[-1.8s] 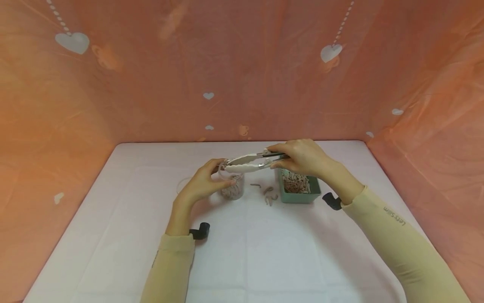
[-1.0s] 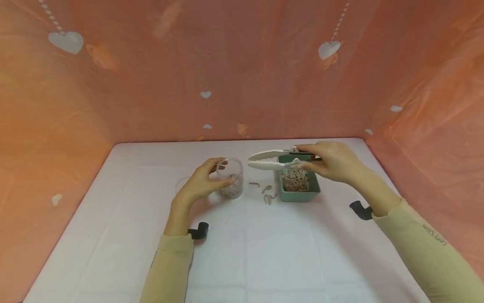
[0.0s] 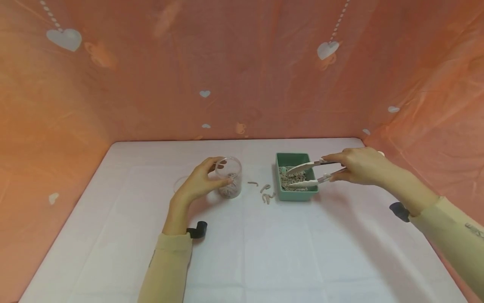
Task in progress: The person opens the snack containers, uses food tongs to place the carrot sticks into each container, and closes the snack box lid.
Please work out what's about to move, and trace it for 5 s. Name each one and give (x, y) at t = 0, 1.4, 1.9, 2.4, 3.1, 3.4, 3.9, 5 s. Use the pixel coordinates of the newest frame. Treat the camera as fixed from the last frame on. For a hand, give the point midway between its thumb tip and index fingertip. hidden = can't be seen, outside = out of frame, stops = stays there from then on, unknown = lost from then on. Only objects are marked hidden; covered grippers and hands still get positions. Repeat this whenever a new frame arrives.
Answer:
white-tipped metal food tongs: (317, 172) (308, 173) (310, 173) (309, 172) (310, 172) (311, 173) (315, 166) (296, 146)
bunch of brownish snack sticks: hidden hidden hidden hidden (292, 175) (293, 175) (295, 167) (271, 148)
right hand: (324, 173) (311, 173) (312, 175) (311, 173) (315, 174) (317, 173) (325, 167) (307, 147)

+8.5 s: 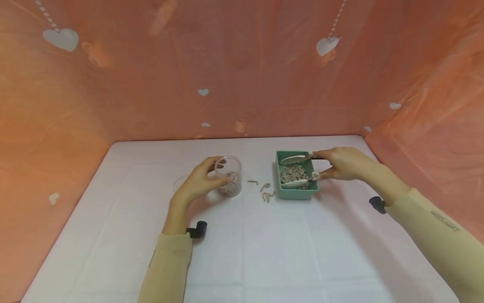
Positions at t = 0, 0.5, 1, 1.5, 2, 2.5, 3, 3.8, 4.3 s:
white-tipped metal food tongs: (309, 168) (307, 168) (307, 168) (309, 168) (311, 166) (317, 160) (309, 149) (256, 152) (250, 158)
bunch of brownish snack sticks: hidden hidden (291, 170) (291, 170) (292, 168) (297, 161) (286, 150) (234, 155) (228, 162)
right hand: (312, 168) (311, 166) (312, 169) (313, 170) (319, 167) (327, 162) (319, 153) (265, 154) (258, 159)

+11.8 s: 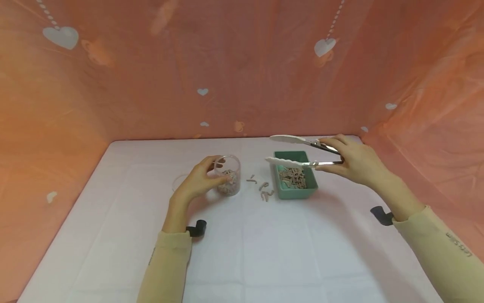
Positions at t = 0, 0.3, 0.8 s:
white-tipped metal food tongs: (307, 152) (320, 158) (321, 164)
right hand: (316, 156) (335, 163) (334, 162)

